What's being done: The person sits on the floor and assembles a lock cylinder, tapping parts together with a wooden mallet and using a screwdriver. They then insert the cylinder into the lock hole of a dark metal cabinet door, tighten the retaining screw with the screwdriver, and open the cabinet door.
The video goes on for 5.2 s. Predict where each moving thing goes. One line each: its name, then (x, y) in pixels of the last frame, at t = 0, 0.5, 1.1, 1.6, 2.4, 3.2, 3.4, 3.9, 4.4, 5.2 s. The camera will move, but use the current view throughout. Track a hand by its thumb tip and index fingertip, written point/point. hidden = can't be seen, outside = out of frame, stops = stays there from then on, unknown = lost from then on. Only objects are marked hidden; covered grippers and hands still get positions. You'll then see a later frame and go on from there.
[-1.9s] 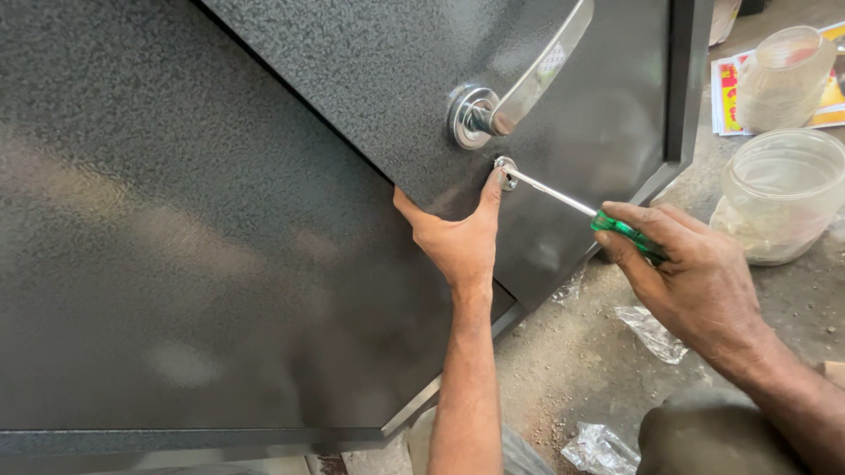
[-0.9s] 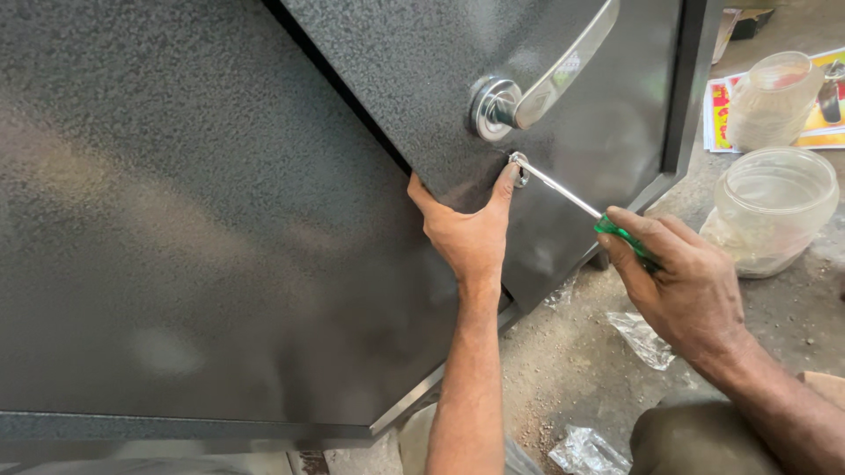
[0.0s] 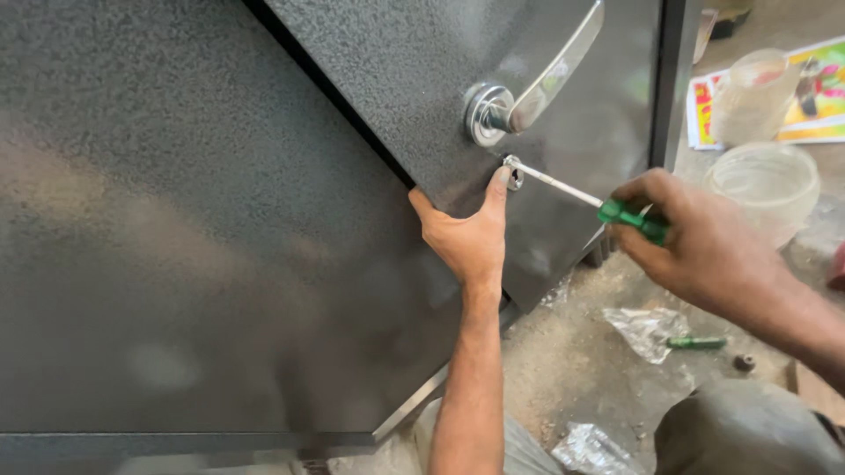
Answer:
green-handled screwdriver: (601, 206) (596, 208) (600, 207) (597, 207) (598, 208) (584, 205) (598, 205) (591, 204) (590, 195) (621, 220)
dark metal cabinet door with chrome handle: (504, 86) (503, 105) (504, 104) (504, 90) (508, 96) (499, 112) (502, 95) (505, 106) stops
left hand: (504, 168)/(442, 167) (506, 172)/(448, 174) (509, 175)/(451, 165) (503, 172)/(451, 164) (505, 169)/(460, 165) (425, 225)/(448, 181) (426, 216)/(445, 192) (428, 203)/(461, 215) (425, 196)/(458, 212) (448, 191)/(449, 184)
right hand: (612, 232)/(615, 196) (613, 231)/(598, 204) (636, 233)/(599, 204) (620, 227)/(614, 190) (602, 230)/(599, 205) (618, 234)/(600, 206) (608, 219)/(605, 198) (609, 226)/(598, 196) (633, 224)/(593, 191) (644, 248)/(641, 217)

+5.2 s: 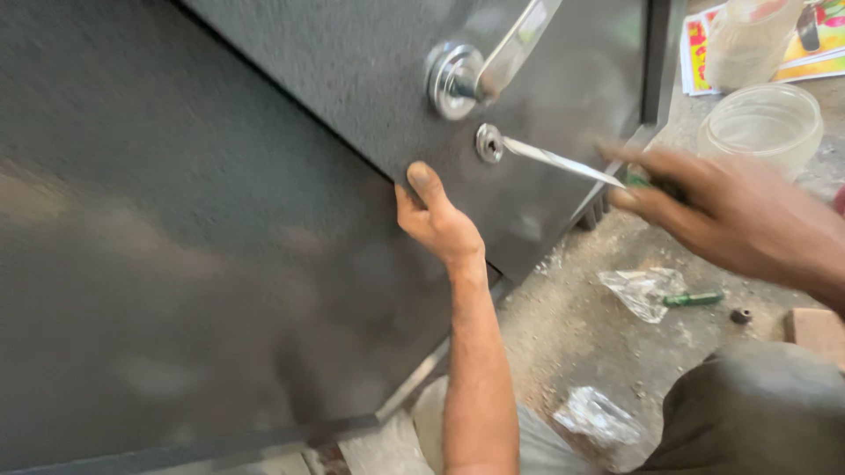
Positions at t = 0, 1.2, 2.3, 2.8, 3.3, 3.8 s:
green-handled screwdriver: (611, 181) (691, 340) stops
dark metal cabinet door with chrome handle: (469, 66) (501, 40) (628, 48) stops
metal keys on a ring: hidden hidden (441, 176) (474, 175) (468, 180) (567, 209)
left hand: (422, 166)/(425, 157) (508, 262)/(498, 203) (554, 310)/(552, 281) (513, 335)/(506, 300) (491, 277)/(486, 253) (576, 234)/(572, 205)
right hand: (636, 211)/(632, 176) (570, 109)/(600, 27) (521, 203)/(514, 197) (481, 190)/(481, 186) (474, 208)/(477, 207) (584, 223)/(583, 213)

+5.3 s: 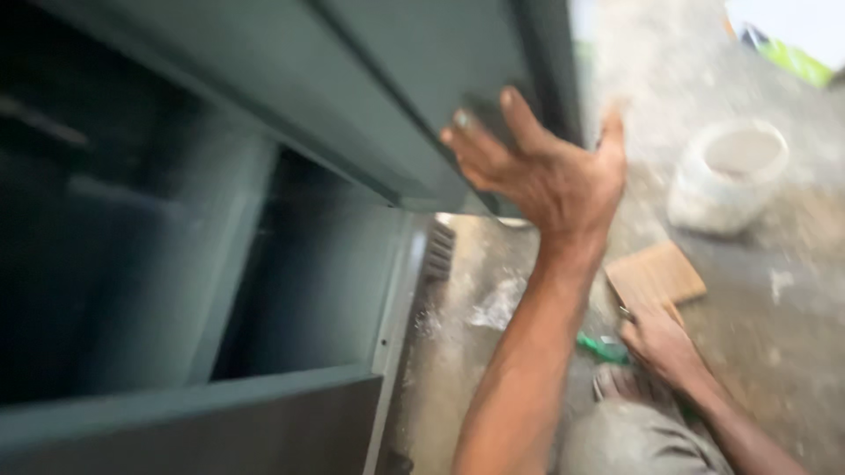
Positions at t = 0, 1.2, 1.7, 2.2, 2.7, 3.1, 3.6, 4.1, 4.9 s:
dark metal cabinet door with chrome handle: (396, 86) (208, 221) (219, 212) (212, 215) (211, 216) (211, 218) (220, 226) (210, 248) (199, 242)
metal keys on a ring: (625, 314) (270, 325) (265, 320) (269, 322) (270, 326) (285, 314) (250, 337) (266, 231) (239, 345)
left hand: (624, 128)/(502, 111) (291, 353)/(282, 339) (306, 348)/(281, 321) (308, 352)/(295, 324) (309, 350)/(295, 321) (305, 350)/(299, 326) (308, 345)/(301, 329) (307, 354)/(298, 331) (308, 351)/(293, 322)
right hand: (635, 329)/(631, 311) (314, 314)/(313, 296) (310, 312)/(303, 297) (309, 308)/(308, 293) (300, 312)/(297, 273) (306, 265)/(327, 302) (298, 313)/(314, 293) (304, 267)/(269, 287) (334, 307)/(295, 282)

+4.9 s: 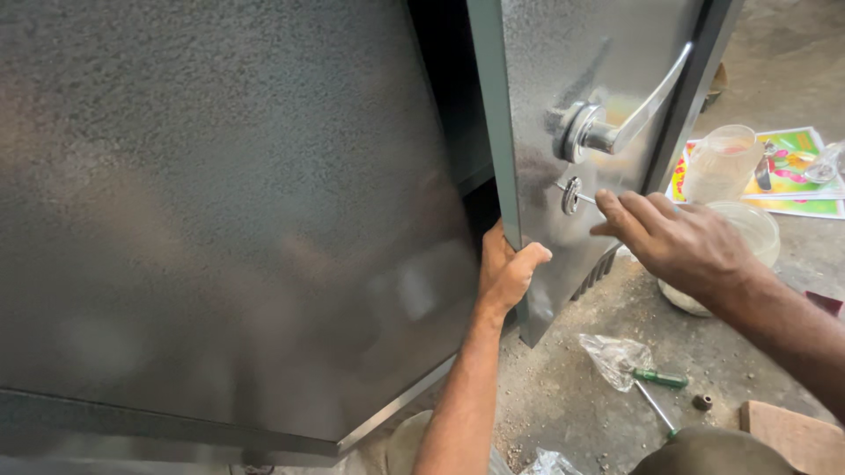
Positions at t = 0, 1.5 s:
right hand: (608, 235)/(610, 196) (612, 220)/(630, 217)

